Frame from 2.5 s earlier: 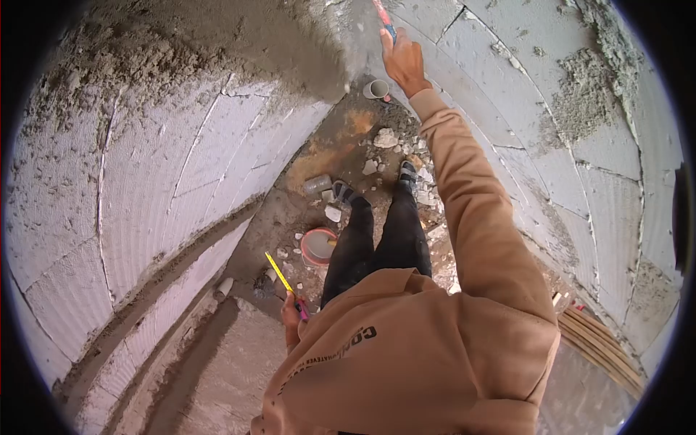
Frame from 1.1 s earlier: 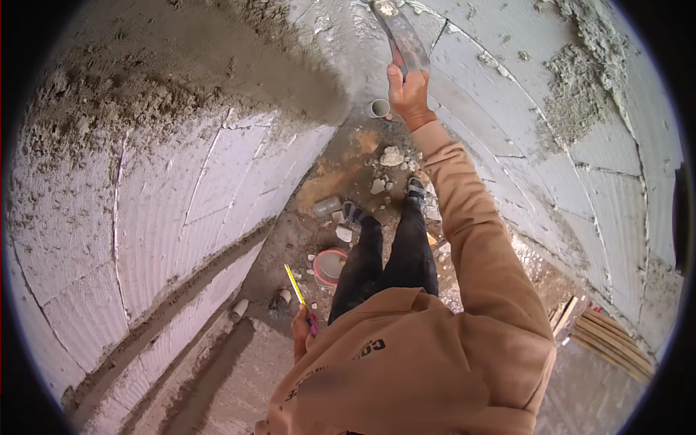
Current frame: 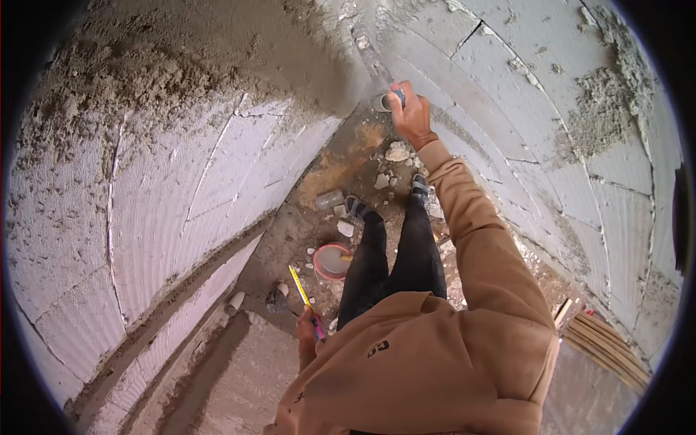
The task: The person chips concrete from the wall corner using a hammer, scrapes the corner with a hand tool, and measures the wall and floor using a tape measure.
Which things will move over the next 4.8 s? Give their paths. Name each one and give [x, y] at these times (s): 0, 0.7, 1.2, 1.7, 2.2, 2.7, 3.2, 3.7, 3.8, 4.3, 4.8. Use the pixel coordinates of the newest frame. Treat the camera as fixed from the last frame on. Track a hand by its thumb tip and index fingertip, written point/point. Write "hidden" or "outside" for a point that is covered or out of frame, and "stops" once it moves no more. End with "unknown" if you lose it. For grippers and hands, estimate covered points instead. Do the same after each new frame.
claw hammer with red and blue handle: [384, 76] [425, 62] [433, 61] [444, 50] [418, 50] [444, 31] [438, 24] [434, 20] [453, 22] [440, 28] outside
pink tape measure with yellow blade: [319, 327] [317, 327] [319, 330] [317, 327] [315, 323] [316, 320] [312, 321] [310, 315] [312, 315] [313, 316] [316, 309]
right hand: [389, 94]/[396, 90] [413, 73]/[418, 64] [421, 71]/[417, 74] [429, 66]/[424, 69] [414, 69]/[415, 72] [434, 47]/[432, 58] [431, 43]/[430, 53] [431, 42]/[432, 57] [440, 39]/[434, 52] [433, 46]/[431, 62] [461, 0]/[450, 11]

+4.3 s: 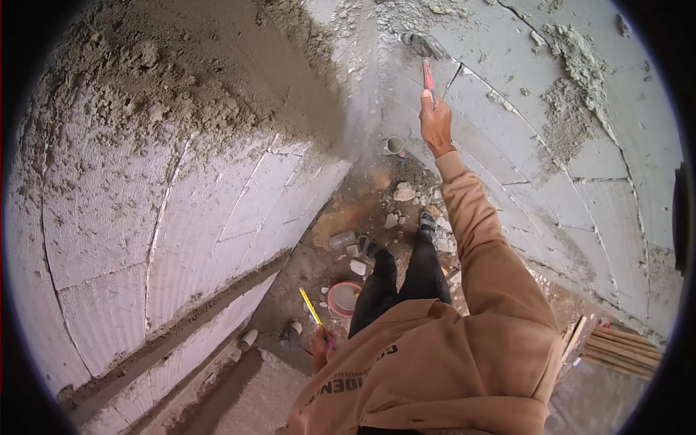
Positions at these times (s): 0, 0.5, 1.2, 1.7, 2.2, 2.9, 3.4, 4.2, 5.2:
claw hammer with red and blue handle: [427, 75] [443, 35] [436, 30] [455, 20] [439, 6] hidden hidden outside [511, 259]
pink tape measure with yellow blade: [329, 340] [332, 335] [327, 332] [324, 317] [321, 311] [319, 301] [316, 304] [332, 317] [393, 307]
left hand: [314, 324]/[328, 330] [318, 321]/[330, 328] [320, 323]/[328, 332] [319, 312]/[328, 321] [317, 301]/[326, 310] [315, 289]/[325, 298] [315, 288]/[325, 297] [323, 273]/[334, 283] [379, 295]/[390, 303]
right hand: [423, 91]/[423, 104] [437, 53]/[431, 62] [431, 47]/[430, 60] [449, 45]/[443, 68] [439, 31]/[436, 51] unknown

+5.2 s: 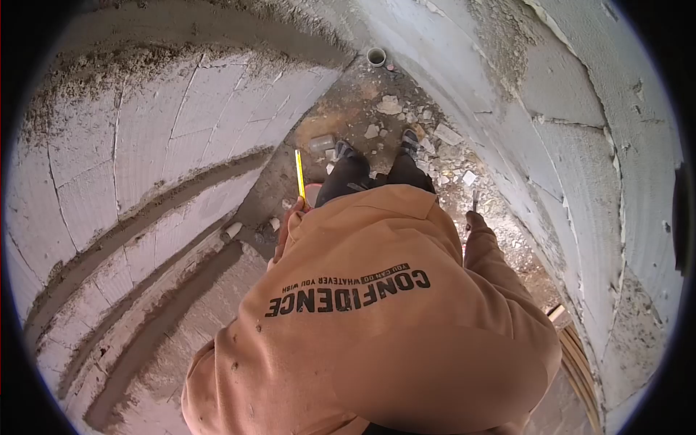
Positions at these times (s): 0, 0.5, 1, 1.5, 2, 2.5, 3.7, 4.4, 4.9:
claw hammer with red and blue handle: [475, 201] [423, 146] [396, 121] [414, 145] [424, 160] hidden hidden hidden hidden
pink tape measure with yellow blade: [304, 207] [311, 241] [300, 232] [308, 221] [325, 168] [320, 170] [333, 102] [326, 117] [325, 118]
clear plastic bottle: [322, 142] [322, 142] [322, 142] [322, 142] [322, 142] [322, 142] [383, 61] [375, 51] [377, 52]
left hand: [293, 193]/[302, 202] [300, 216]/[311, 224] [293, 212]/[301, 219] [301, 207]/[309, 217] [317, 157]/[325, 164] [309, 164]/[316, 165] [325, 92]/[332, 93] [320, 105]/[326, 109] [320, 106]/[326, 109]
right hand: [466, 213]/[465, 220] [422, 159]/[428, 167] [390, 131]/[397, 136] [413, 152]/[418, 155] [425, 175]/[432, 169] [421, 134]/[423, 131] [366, 84]/[376, 70] [376, 60]/[371, 49] [379, 63]/[375, 53]

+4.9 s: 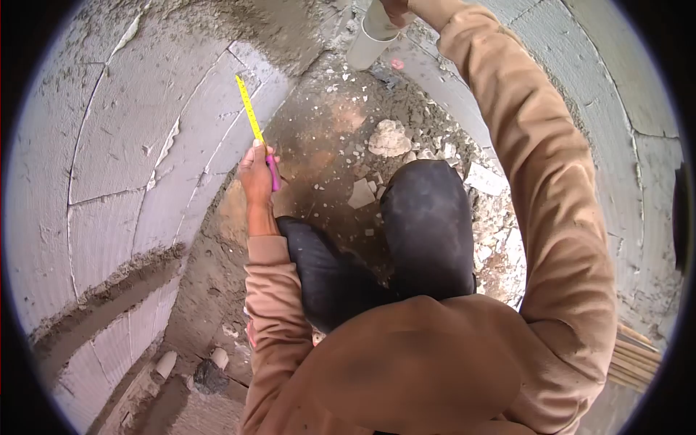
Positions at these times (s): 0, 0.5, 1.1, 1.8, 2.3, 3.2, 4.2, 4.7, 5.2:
pink tape measure with yellow blade: [272, 172] [266, 172] [260, 171] [350, 129] [344, 141] [334, 140] [329, 141] [332, 142] [331, 162]
clear plastic bottle: [382, 18] [357, 107] [339, 176] [399, 27] [394, 27] [393, 26] [386, 19] [377, 22] [387, 16]

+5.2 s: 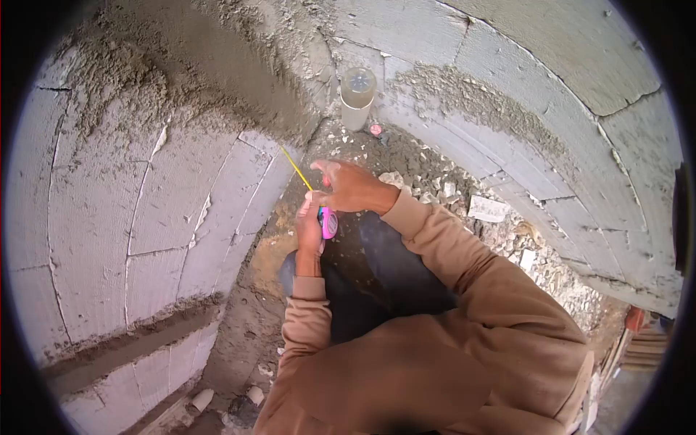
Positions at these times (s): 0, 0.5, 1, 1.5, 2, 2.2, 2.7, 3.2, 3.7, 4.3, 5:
claw hammer with red and blue handle: hidden hidden hidden hidden hidden hidden hidden [461, 248] [453, 244] [333, 53] [335, 82]
pink tape measure with yellow blade: [327, 222] [343, 226] [333, 234] [338, 230] [338, 227] [333, 228] [328, 231] [314, 241] [322, 235] [306, 254] [295, 272]
left hand: [312, 194]/[324, 192] [334, 202]/[344, 209] [321, 212]/[330, 216] [331, 209]/[341, 215] [330, 206]/[338, 211] [326, 208]/[334, 213] [316, 212]/[325, 216] [304, 227]/[313, 228] [306, 216]/[314, 217] [285, 240]/[294, 239] [272, 260]/[282, 259]
right hand: [314, 189]/[317, 165] [326, 182]/[332, 178] [348, 147]/[353, 145] [335, 174]/[338, 168] [345, 158]/[346, 153] [391, 156]/[398, 150] [430, 216]/[437, 205] [461, 252]/[466, 247] [455, 248]/[458, 244] [338, 68]/[347, 70] [317, 97]/[329, 93]

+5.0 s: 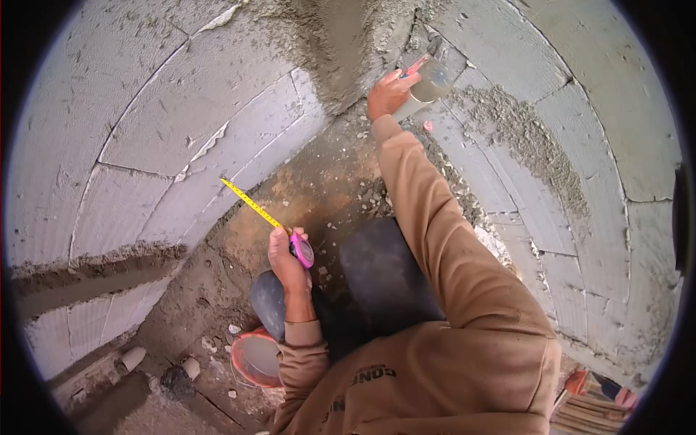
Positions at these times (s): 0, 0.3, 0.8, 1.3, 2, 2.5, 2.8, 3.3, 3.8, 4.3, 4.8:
claw hammer with red and blue handle: [416, 65] [414, 67] [408, 60] [401, 68] [484, 222] [542, 399] [562, 336] hidden hidden [633, 288] hidden
pink tape measure with yellow blade: [301, 250] [303, 250] [305, 247] [308, 243] [381, 289] outside outside outside outside hidden hidden
right hand: [391, 71]/[404, 73] [391, 74]/[401, 77] [387, 65]/[399, 66] [378, 73]/[389, 73] [490, 241]/[489, 230] [544, 412]/[539, 414] [562, 371]/[557, 362] unknown

